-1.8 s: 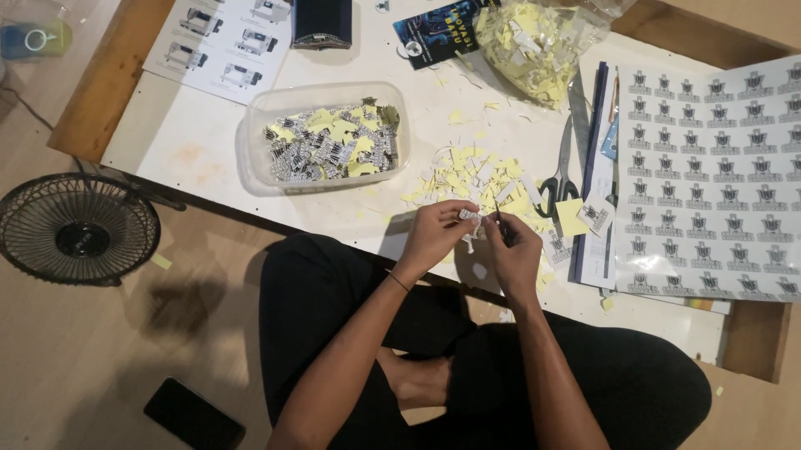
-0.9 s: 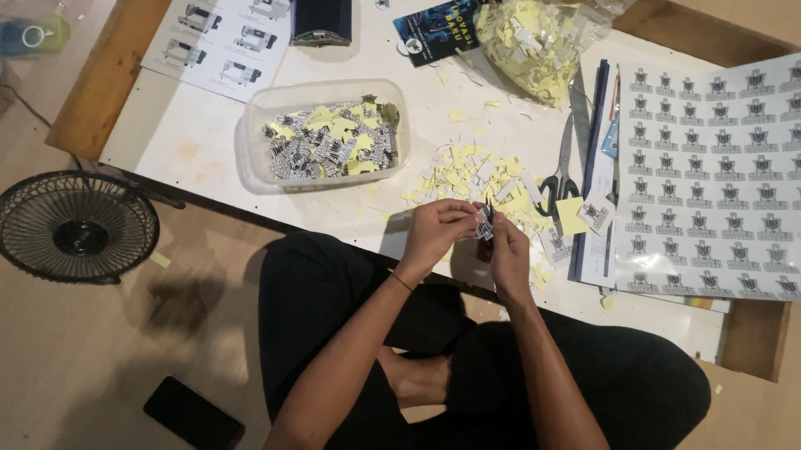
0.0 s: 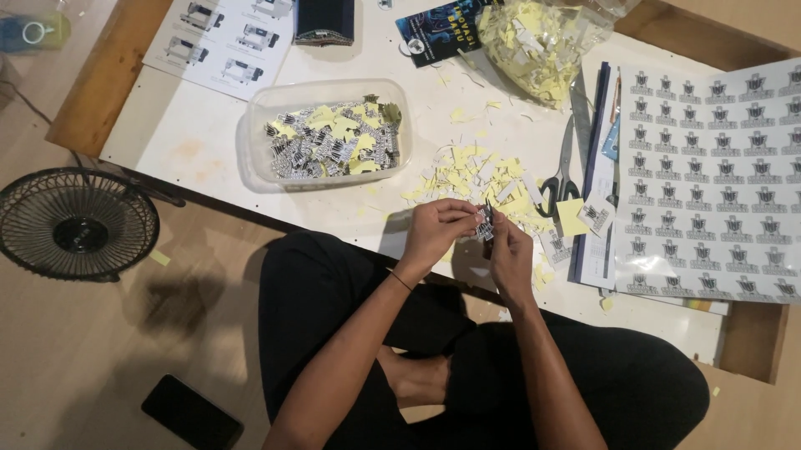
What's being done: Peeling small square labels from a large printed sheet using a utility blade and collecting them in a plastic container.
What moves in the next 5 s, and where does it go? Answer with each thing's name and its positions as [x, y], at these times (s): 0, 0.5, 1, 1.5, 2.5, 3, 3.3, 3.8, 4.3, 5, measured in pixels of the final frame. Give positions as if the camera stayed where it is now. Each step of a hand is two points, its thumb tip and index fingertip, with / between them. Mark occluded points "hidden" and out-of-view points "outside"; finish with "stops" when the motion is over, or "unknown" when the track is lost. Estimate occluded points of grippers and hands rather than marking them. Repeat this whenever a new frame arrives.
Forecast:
small black-and-white printed label: [483, 224] [481, 225] [480, 225] [472, 220] [463, 200] [464, 201] [465, 202] [465, 202] [455, 198] [457, 199]
small black cutting blade: [489, 214] [487, 214] [487, 215] [490, 224] [476, 220] [478, 220] [478, 220] [477, 220] [472, 220] [470, 220]
left hand: [480, 219]/[476, 212] [477, 217]/[474, 212] [478, 220]/[473, 212] [478, 215]/[475, 207] [462, 204]/[458, 194] [465, 203]/[459, 197] [466, 204]/[459, 199] [465, 204]/[457, 200] [459, 199]/[455, 188] [461, 203]/[460, 189]
right hand: [499, 213]/[478, 242] [497, 214]/[473, 229] [497, 215]/[476, 228] [475, 225]/[475, 226] [487, 213]/[473, 243] [487, 212]/[479, 252] [488, 214]/[482, 253] [487, 216]/[482, 256] [482, 216]/[472, 251] [480, 216]/[464, 235]

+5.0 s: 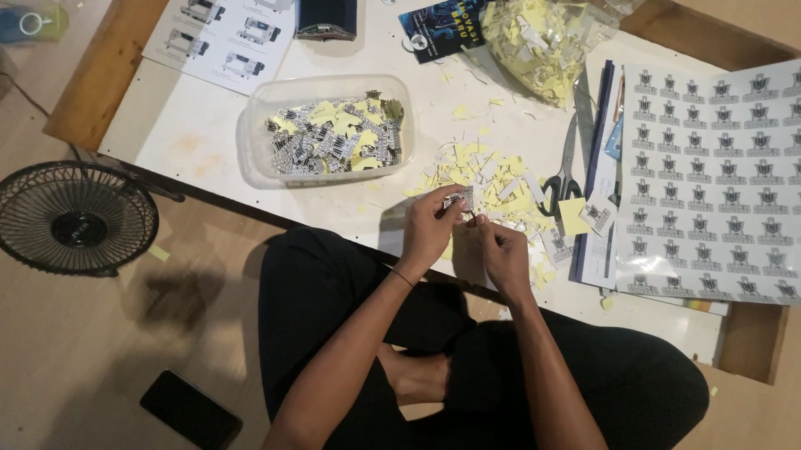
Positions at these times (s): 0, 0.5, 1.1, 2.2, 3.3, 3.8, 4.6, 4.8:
small black-and-white printed label: [459, 199] [460, 200] [461, 201] [479, 208] [478, 204] [472, 194] stops
small black cutting blade: [472, 220] [471, 220] [472, 223] [503, 222] [493, 219] [480, 219] stops
left hand: [463, 202]/[462, 188] [462, 203]/[463, 190] [463, 204]/[463, 192] [473, 213]/[471, 199] [483, 213]/[472, 205] [472, 206]/[465, 202] stops
right hand: [482, 216]/[466, 235] [481, 219]/[466, 233] [478, 218]/[469, 241] [488, 221]/[484, 225] [484, 219]/[477, 227] [492, 214]/[476, 241] [490, 218]/[477, 244] [488, 215]/[477, 248]

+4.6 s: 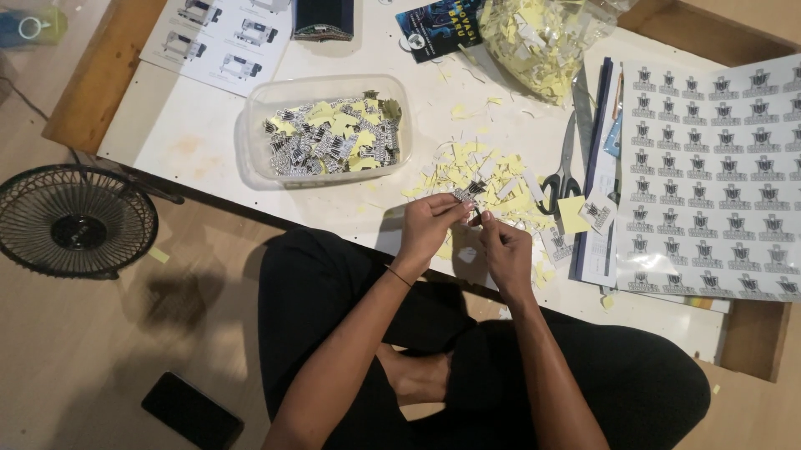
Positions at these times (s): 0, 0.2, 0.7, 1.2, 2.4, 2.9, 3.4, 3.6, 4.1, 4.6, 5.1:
small black-and-white printed label: [469, 193] [469, 193] [472, 198] [476, 195] [476, 201] [478, 209] [472, 209] [471, 209] [463, 202] stops
small black cutting blade: [478, 217] [478, 218] [478, 217] [472, 220] [471, 221] [507, 218] [507, 214] [502, 217] [482, 214] stops
right hand: [488, 215]/[475, 241] [485, 212]/[475, 245] [488, 214]/[481, 250] [478, 213]/[481, 258] [476, 218]/[468, 251] [492, 211]/[488, 212] [496, 213]/[489, 218] [489, 216]/[486, 220] [493, 210]/[482, 242] [489, 209]/[485, 251] [489, 211]/[487, 254]

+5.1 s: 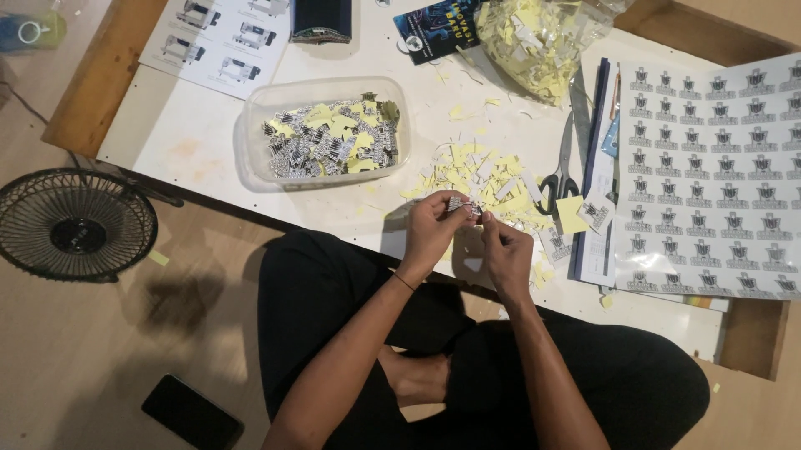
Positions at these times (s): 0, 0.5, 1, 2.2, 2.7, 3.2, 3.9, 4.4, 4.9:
small black-and-white printed label: [464, 207] [471, 217] [479, 223] [467, 205] [452, 196] [451, 197] [455, 197] stops
left hand: [467, 209]/[467, 200] [476, 208]/[465, 207] [486, 215]/[473, 215] [476, 211]/[463, 203] [465, 199]/[458, 202] stops
right hand: [489, 214]/[487, 257] [492, 212]/[482, 255] [495, 211]/[484, 255] [474, 223]/[470, 228] [479, 218]/[474, 253] [476, 216]/[475, 258] [477, 215]/[478, 260] [476, 215]/[478, 261] [481, 220]/[485, 260]

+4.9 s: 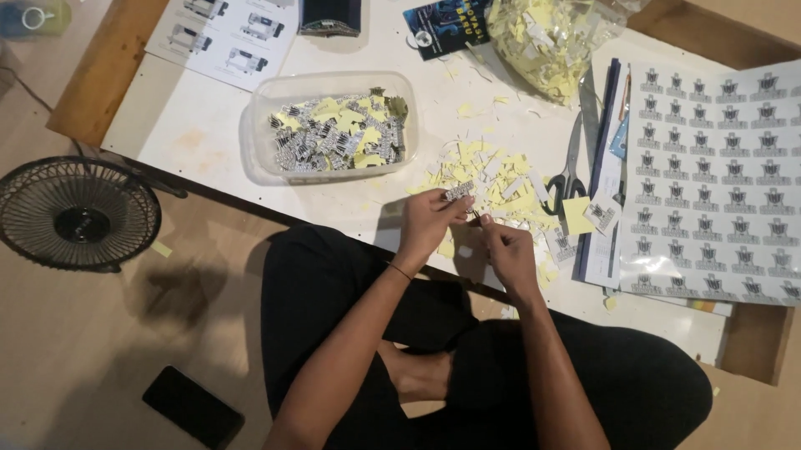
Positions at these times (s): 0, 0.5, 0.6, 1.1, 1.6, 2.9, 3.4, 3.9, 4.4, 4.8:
small black cutting blade: [476, 220] [473, 222] [473, 223] [474, 224] [477, 221] [469, 222] [473, 217] [472, 216] [479, 215] [495, 219]
right hand: [484, 217]/[487, 257] [480, 212]/[492, 260] [481, 214]/[492, 262] [481, 213]/[492, 262] [482, 214]/[492, 262] [479, 212]/[471, 245] [480, 210]/[480, 257] [478, 209]/[482, 260] [493, 211]/[474, 227] [477, 220]/[479, 212]

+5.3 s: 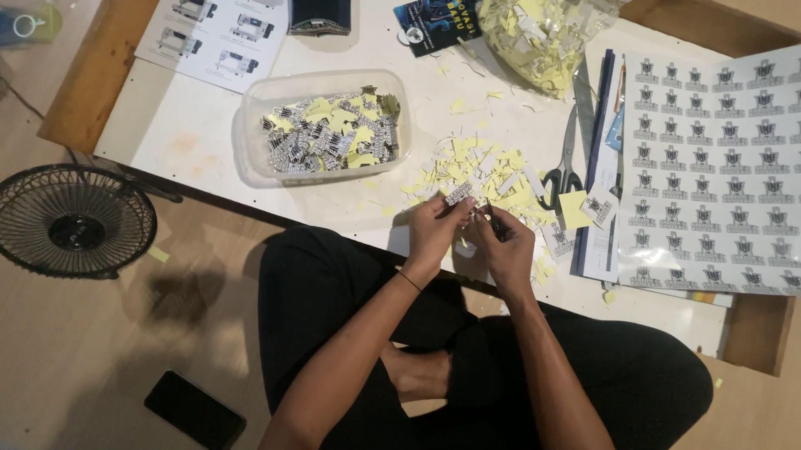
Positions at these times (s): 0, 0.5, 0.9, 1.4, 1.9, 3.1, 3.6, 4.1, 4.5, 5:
small black-and-white printed label: [459, 196] [462, 197] [460, 197] [463, 199] [457, 192] [477, 199] [456, 113] hidden hidden hidden
small black cutting blade: [493, 219] [493, 219] [493, 219] [496, 218] [506, 219] [506, 218] [490, 130] [470, 152] hidden hidden
square label with yellow backing: [574, 210] [574, 210] [574, 210] [574, 210] [574, 210] [574, 210] [574, 210] [574, 210] [578, 206] [533, 204]
left hand: [476, 198]/[470, 207] [474, 199]/[467, 210] [473, 200]/[468, 210] [477, 204]/[471, 213] [473, 198]/[464, 207] [476, 202]/[473, 205] [453, 171]/[483, 187] [484, 197]/[491, 200] [465, 192]/[473, 200] [476, 206]/[475, 198]
right hand: [476, 219]/[477, 212] [474, 220]/[477, 213] [478, 219]/[479, 211] [482, 221]/[479, 214] [488, 213]/[486, 215] [489, 213]/[489, 212] [463, 135]/[468, 132] [453, 142]/[452, 140] [568, 213]/[581, 206] [542, 217]/[542, 204]

